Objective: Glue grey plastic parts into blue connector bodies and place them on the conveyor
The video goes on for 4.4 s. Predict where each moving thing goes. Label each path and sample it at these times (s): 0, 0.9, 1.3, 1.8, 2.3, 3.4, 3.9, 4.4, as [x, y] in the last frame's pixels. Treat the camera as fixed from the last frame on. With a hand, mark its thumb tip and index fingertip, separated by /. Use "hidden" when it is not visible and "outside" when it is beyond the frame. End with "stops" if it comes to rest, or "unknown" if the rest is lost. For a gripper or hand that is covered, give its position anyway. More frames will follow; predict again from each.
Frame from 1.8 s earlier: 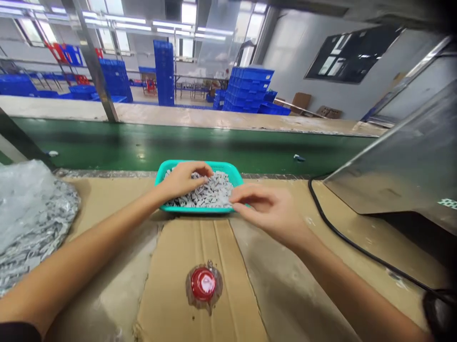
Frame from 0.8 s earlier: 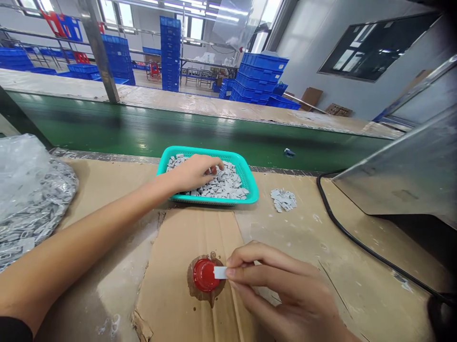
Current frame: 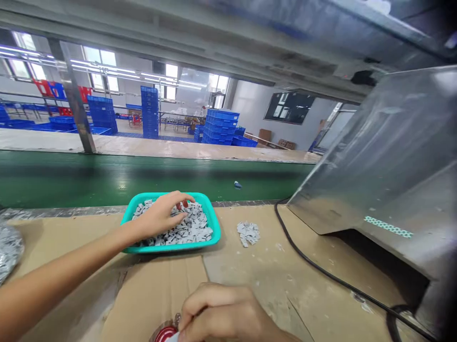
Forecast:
blue connector body with white tip: [237, 184] [233, 185] [220, 173] [152, 184] [163, 189] [155, 173] [159, 159] [112, 151]
small grey plastic part: hidden [237, 242] [238, 232] [203, 179] [200, 187] [180, 196] [184, 189] hidden
left hand: [185, 214]/[193, 204] [226, 188]/[228, 187] [216, 177]/[213, 172] [160, 168]/[179, 184] [177, 207]/[176, 178] [172, 205]/[176, 192] [172, 182]/[182, 182] [144, 174]/[160, 179]

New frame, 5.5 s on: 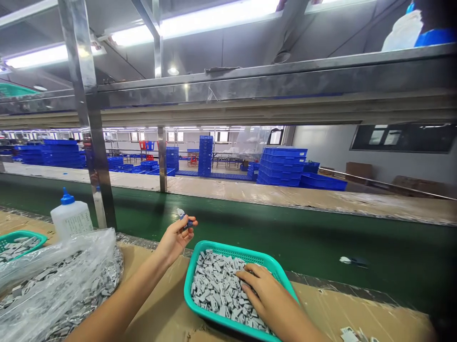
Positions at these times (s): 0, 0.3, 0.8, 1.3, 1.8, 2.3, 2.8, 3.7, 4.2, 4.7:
blue connector body with white tip: [186, 220] [176, 229] [155, 229] [155, 229] [155, 229] [155, 229] [155, 229] [155, 229] [155, 229] hidden
blue connector body with white tip: [353, 261] [353, 261] [353, 261] [353, 261] [353, 261] [353, 261] [353, 261] [184, 303] [184, 319] outside
small grey plastic part: hidden hidden hidden hidden [248, 283] [239, 294] outside outside outside outside
left hand: [188, 216]/[193, 218] [181, 222]/[178, 232] [165, 219]/[162, 226] [213, 255]/[218, 249] [250, 281]/[249, 281] [249, 308]/[241, 293] [265, 257]/[277, 243] [187, 268]/[198, 251] [198, 283]/[202, 260] [215, 313]/[213, 283]
right hand: [248, 278]/[233, 275] [247, 282]/[236, 283] [251, 278]/[242, 280] [260, 303]/[251, 295] [247, 282]/[231, 279] [258, 296]/[240, 296] outside outside outside outside

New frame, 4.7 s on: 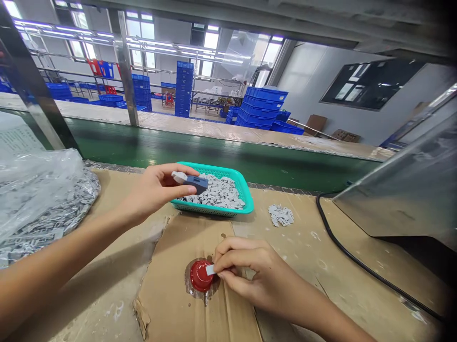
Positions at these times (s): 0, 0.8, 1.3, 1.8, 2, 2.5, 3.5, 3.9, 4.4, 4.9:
blue connector body with white tip: [193, 181] [216, 207] [229, 226] [222, 188] [207, 173] [176, 146] [162, 140] stops
small grey plastic part: [211, 270] [230, 244] [230, 231] [208, 202] hidden hidden hidden hidden hidden hidden
left hand: [197, 188]/[195, 176] [216, 221]/[207, 206] [229, 241]/[218, 228] [208, 190]/[218, 188] [196, 182]/[209, 181] [174, 157]/[174, 147] [197, 192]/[210, 178] [195, 186]/[211, 182] [231, 185]/[224, 187] [236, 181]/[226, 184]
right hand: [223, 265]/[210, 276] [242, 243]/[227, 251] [242, 235]/[228, 236] [232, 242]/[227, 202] [235, 233]/[229, 202] [240, 201]/[230, 188] [233, 189]/[220, 186] [229, 188]/[223, 191] [231, 188]/[221, 185] [241, 185]/[231, 186]

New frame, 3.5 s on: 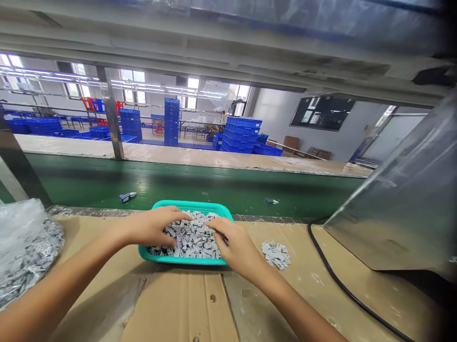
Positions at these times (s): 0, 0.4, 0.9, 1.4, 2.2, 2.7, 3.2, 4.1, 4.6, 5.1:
blue connector body with white tip: [271, 201] [271, 201] [271, 201] [271, 201] [235, 197] [171, 171] [135, 218] [158, 240] [169, 276] [183, 309]
small grey plastic part: hidden hidden hidden [211, 228] [214, 266] [214, 273] [194, 340] outside outside [202, 309]
left hand: [175, 240]/[190, 219] [174, 230]/[193, 222] [209, 234]/[203, 234] [213, 230]/[204, 231] [232, 201]/[233, 199] [185, 172]/[181, 171] [151, 229]/[152, 212] [166, 251]/[170, 228] [176, 292]/[172, 272] [189, 328]/[183, 310]
right hand: [216, 230]/[202, 225] [211, 231]/[206, 231] [210, 236]/[200, 232] [220, 233]/[210, 235] [232, 262]/[220, 271] [223, 266]/[220, 276] outside/[216, 323] outside outside [209, 320]/[203, 306]

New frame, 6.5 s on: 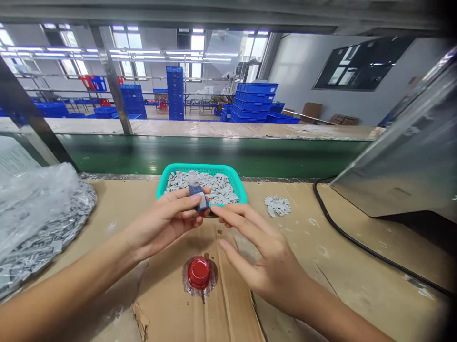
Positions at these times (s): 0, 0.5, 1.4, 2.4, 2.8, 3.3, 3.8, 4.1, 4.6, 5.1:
blue connector body with white tip: [198, 195] [174, 158] [171, 137] [142, 138] [133, 146] stops
left hand: [201, 195]/[209, 191] [169, 161]/[181, 170] [171, 140]/[179, 149] [156, 160]/[158, 150] [216, 178]/[218, 178] [216, 179]/[214, 185] [213, 174]/[213, 178] [213, 175]/[212, 181] [212, 177]/[212, 183] [214, 179]/[214, 184]
right hand: [228, 235]/[212, 208] [236, 221]/[226, 204] [220, 182]/[213, 186] [225, 174]/[218, 176] [215, 176]/[219, 181] [219, 175]/[215, 179] [224, 175]/[217, 180] [242, 165]/[233, 184] [251, 167]/[236, 185] [233, 166]/[234, 182]

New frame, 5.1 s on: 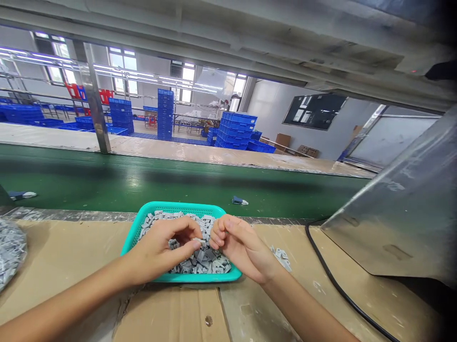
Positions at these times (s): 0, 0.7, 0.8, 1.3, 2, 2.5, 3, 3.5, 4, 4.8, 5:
blue connector body with white tip: [239, 201] [239, 201] [239, 201] [239, 201] [180, 176] [109, 272] [141, 288] [157, 305] [162, 327] outside outside
small grey plastic part: [201, 241] [200, 244] [198, 243] [200, 241] [192, 322] outside outside outside [181, 321] outside outside
left hand: [198, 241]/[198, 244] [202, 243]/[197, 246] [202, 243]/[195, 247] [200, 229]/[198, 237] [182, 182]/[179, 181] [125, 265]/[137, 260] [153, 319]/[158, 278] [158, 341]/[164, 288] outside/[169, 312] outside unknown
right hand: [222, 224]/[222, 235] [207, 246]/[200, 245] [208, 250]/[197, 248] [212, 246]/[205, 248] [211, 275]/[209, 269] outside outside outside [185, 340]/[184, 324] outside unknown

